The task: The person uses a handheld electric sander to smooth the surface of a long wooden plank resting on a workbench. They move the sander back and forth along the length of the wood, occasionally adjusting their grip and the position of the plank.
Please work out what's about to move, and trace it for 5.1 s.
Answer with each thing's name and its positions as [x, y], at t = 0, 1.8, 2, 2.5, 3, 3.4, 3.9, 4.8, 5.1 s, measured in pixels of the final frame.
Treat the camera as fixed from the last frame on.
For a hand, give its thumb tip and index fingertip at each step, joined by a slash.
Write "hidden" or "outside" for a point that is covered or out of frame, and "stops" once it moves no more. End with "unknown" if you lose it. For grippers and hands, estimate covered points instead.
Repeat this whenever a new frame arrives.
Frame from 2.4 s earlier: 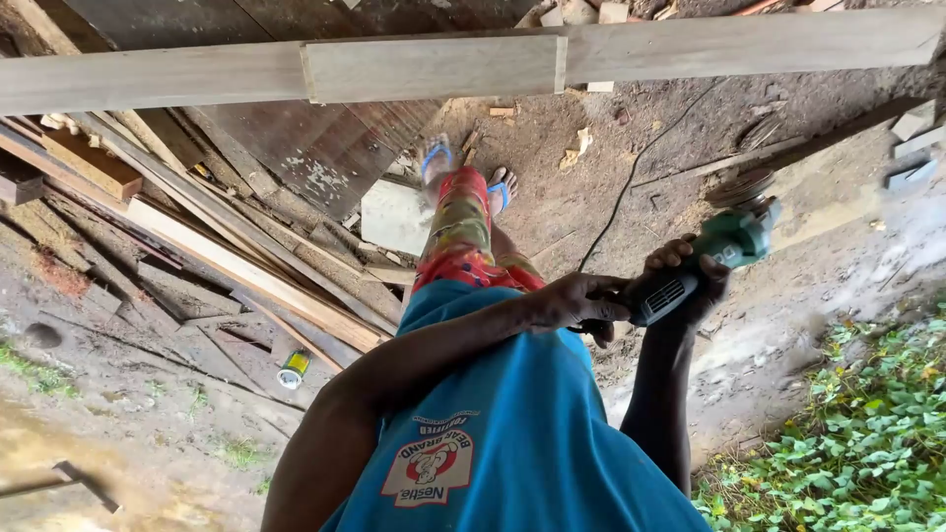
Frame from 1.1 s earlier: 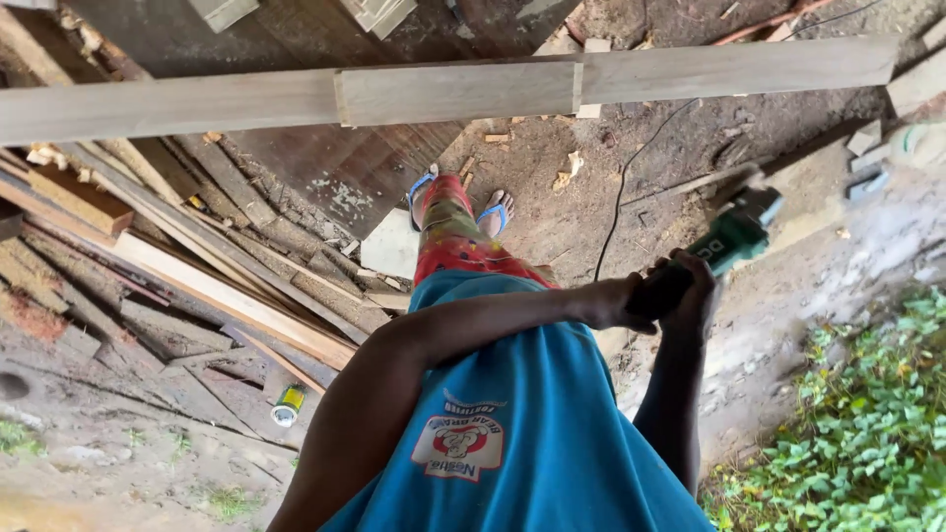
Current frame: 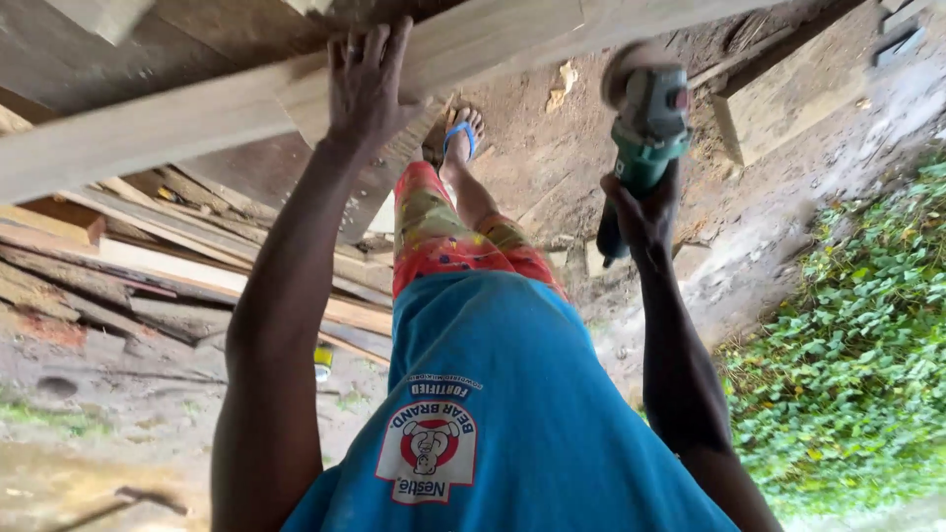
green electric disc sander: [645, 148] [512, 93] [524, 87] [556, 67] [588, 56] [582, 78] [491, 124] [562, 93] [582, 100]
short wooden plank with notched ends: [432, 53] hidden [405, 79] [439, 48] [448, 45] [440, 54] [423, 60] [457, 41] [454, 46]
right hand: [609, 181]/[638, 151] [488, 117]/[523, 89] [500, 109]/[534, 86] [535, 97]/[564, 80] [564, 86]/[594, 71] [554, 107]/[583, 93] [474, 153]/[506, 121] [541, 125]/[577, 92] [558, 125]/[591, 102]

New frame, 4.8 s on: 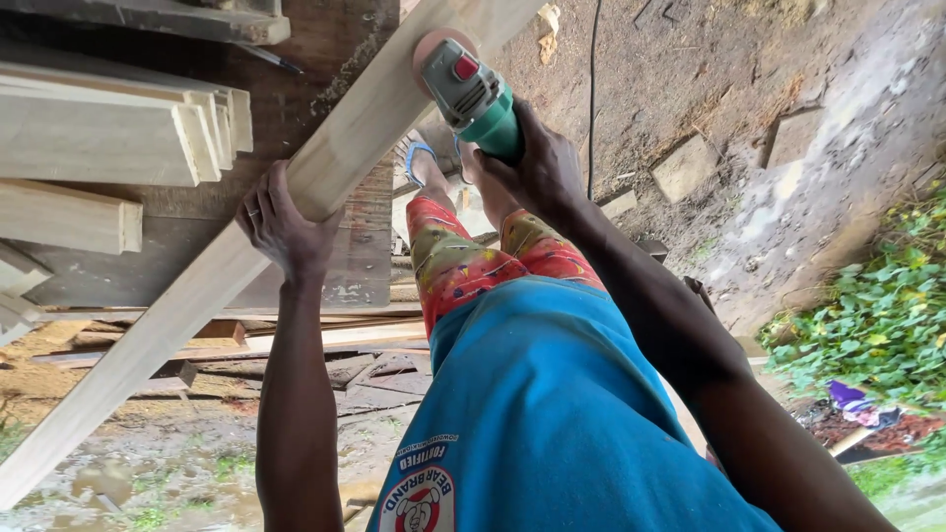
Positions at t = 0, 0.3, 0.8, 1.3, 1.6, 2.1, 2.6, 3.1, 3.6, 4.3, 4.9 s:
green electric disc sander: [485, 115] [508, 112] [439, 171] [398, 167] [428, 141] [461, 109] [495, 96] [464, 178] [659, 227] [671, 205] [512, 182]
short wooden plank with notched ends: [370, 115] [374, 116] [350, 140] [334, 155] [340, 153] [348, 145] [354, 141] [346, 148] [359, 147] [371, 144] [350, 162]
left hand: [346, 191]/[281, 164] [342, 198]/[280, 165] [337, 199]/[279, 164] [332, 191]/[278, 164] [330, 197]/[275, 168] [333, 198]/[277, 169] [334, 198]/[277, 167] [351, 208]/[272, 158] [435, 109]/[393, 13] [299, 235]/[316, 208] [349, 242]/[310, 252]
right hand: [478, 158]/[500, 105] [494, 150]/[521, 106] [439, 207]/[458, 152] [397, 205]/[413, 148] [426, 179]/[443, 134] [449, 149]/[475, 112] [476, 132]/[508, 105] [463, 213]/[485, 167] [632, 254]/[659, 230] [634, 230]/[660, 206] [498, 220]/[519, 164]

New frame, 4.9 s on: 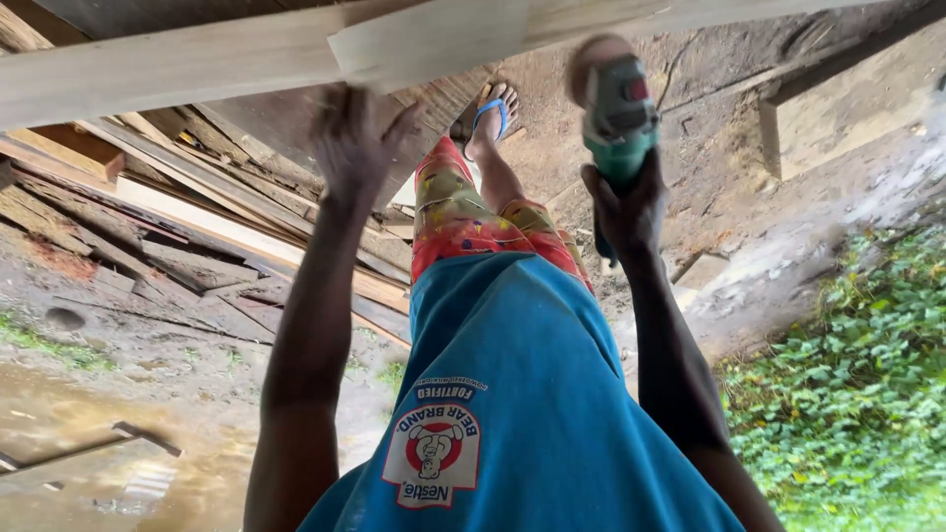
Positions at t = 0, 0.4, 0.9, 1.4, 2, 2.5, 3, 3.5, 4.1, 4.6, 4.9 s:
green electric disc sander: [621, 145] [508, 111] [543, 70] [607, 46] [656, 35] [657, 68] [565, 108] [488, 114] [570, 90] [630, 80] [656, 80]
short wooden plank with notched ends: [488, 30] [433, 42] [456, 29] [497, 16] [500, 14] [500, 18] [469, 29] [461, 26] [470, 27] stops
left hand: [426, 109]/[379, 93] [392, 94]/outside [381, 93]/outside [376, 85]/outside [380, 86]/outside [384, 91]/outside [387, 92]/outside [381, 89]/outside [380, 97]/[388, 3] stops
right hand: [587, 172]/[634, 133] [489, 138]/[525, 99] [517, 105]/[556, 70] [576, 80]/[620, 49] [623, 64]/[660, 51] [623, 93]/[652, 90] [537, 132]/[575, 115] [473, 151]/[515, 102] [546, 122]/[592, 80] [600, 108]/[639, 86] [626, 102]/[659, 89]

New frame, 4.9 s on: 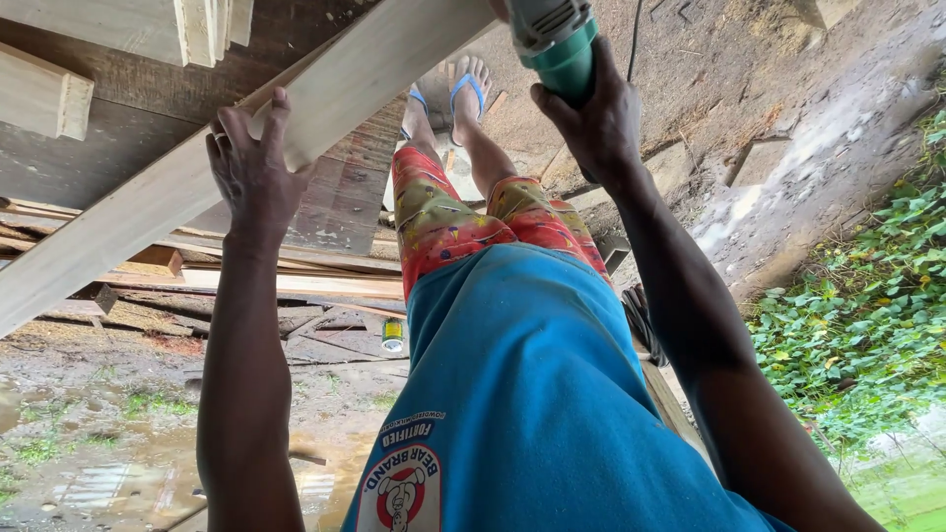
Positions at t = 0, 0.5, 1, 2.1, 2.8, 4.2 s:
green electric disc sander: [560, 55] [553, 81] [460, 129] [441, 89] [539, 28] [663, 52]
short wooden plank with notched ends: [372, 68] [367, 76] [350, 77] [366, 75] [375, 64] [383, 38]
left hand: [317, 161]/[280, 86] [316, 159]/[280, 86] [324, 162]/[256, 90] [318, 165]/[262, 102] [315, 163]/[259, 100] [339, 144]/[264, 55]
right hand: [535, 91]/[569, 61] [527, 111]/[561, 90] [450, 167]/[476, 126] [430, 131]/[457, 85] [514, 71]/[548, 47] [625, 87]/[666, 39]

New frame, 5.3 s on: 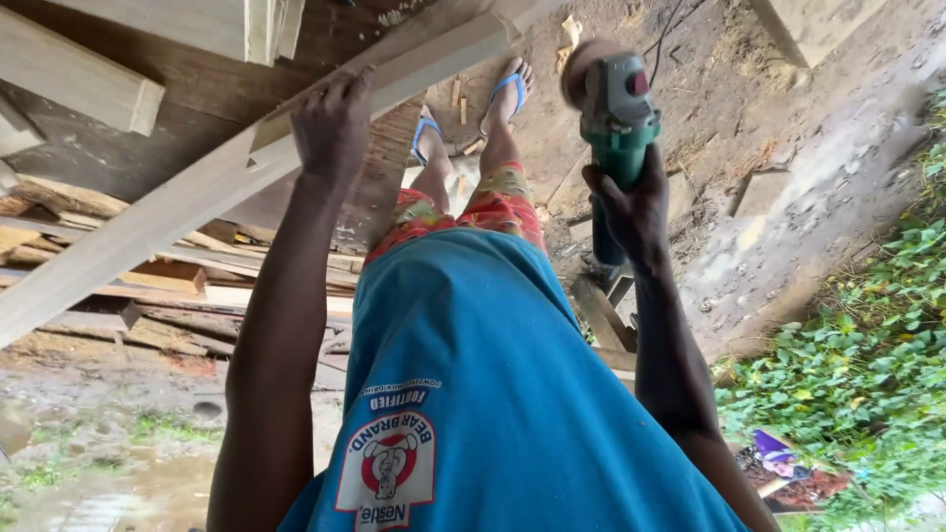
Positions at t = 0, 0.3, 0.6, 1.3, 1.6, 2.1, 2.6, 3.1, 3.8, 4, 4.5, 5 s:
green electric disc sander: [619, 140] [605, 121] [593, 113] [585, 107] [588, 108] [592, 107] [592, 103] [647, 125] [631, 121] [605, 111] [565, 71] [617, 94]
short wooden plank with notched ends: [384, 83] [392, 99] [394, 99] [394, 103] [394, 103] [396, 106] [396, 103] [388, 97] [357, 97] [351, 100] [348, 100] [365, 117]
left hand: [358, 89]/[369, 64] [374, 101]/[381, 80] [386, 101]/[384, 81] [386, 104]/[385, 82] [385, 105]/[386, 82] [387, 106]/[387, 86] [386, 106]/[387, 83] [402, 142]/[364, 63] [376, 127]/[335, 78] [367, 119]/[327, 69] [372, 117]/[328, 53] [386, 151]/[333, 100]
right hand: [589, 174]/[614, 148] [581, 162]/[612, 143] [571, 158]/[600, 134] [566, 152]/[596, 127] [568, 152]/[597, 127] [571, 151]/[599, 127] [570, 150]/[597, 127] [616, 156]/[642, 140] [596, 150]/[632, 106] [570, 142]/[610, 91] [543, 111]/[568, 62] [576, 137]/[617, 80]

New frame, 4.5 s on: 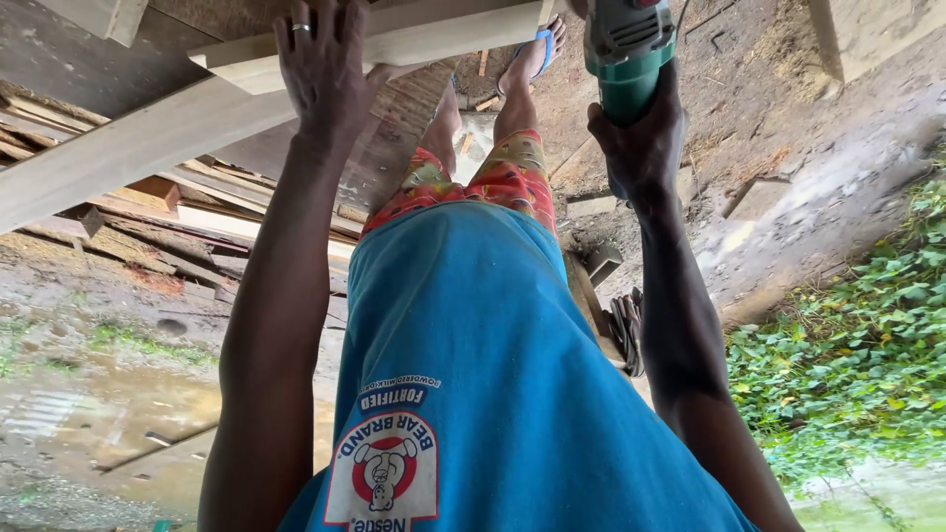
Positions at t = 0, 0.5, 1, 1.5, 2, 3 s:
green electric disc sander: [630, 68] [682, 108] [685, 161] [674, 150] [655, 137] [674, 179]
short wooden plank with notched ends: [370, 41] [390, 71] [132, 210] [84, 268] [93, 271] [380, 55]
left hand: [393, 65]/outside [408, 114]/[356, 44] [85, 236]/[73, 135] [1, 291]/[40, 269] [14, 293]/[38, 230] [393, 64]/[424, 104]
right hand: [594, 108]/[636, 58] [624, 146]/[684, 92] [632, 193]/[687, 139] [621, 188]/[666, 147] [604, 182]/[643, 140] [630, 214]/[664, 183]

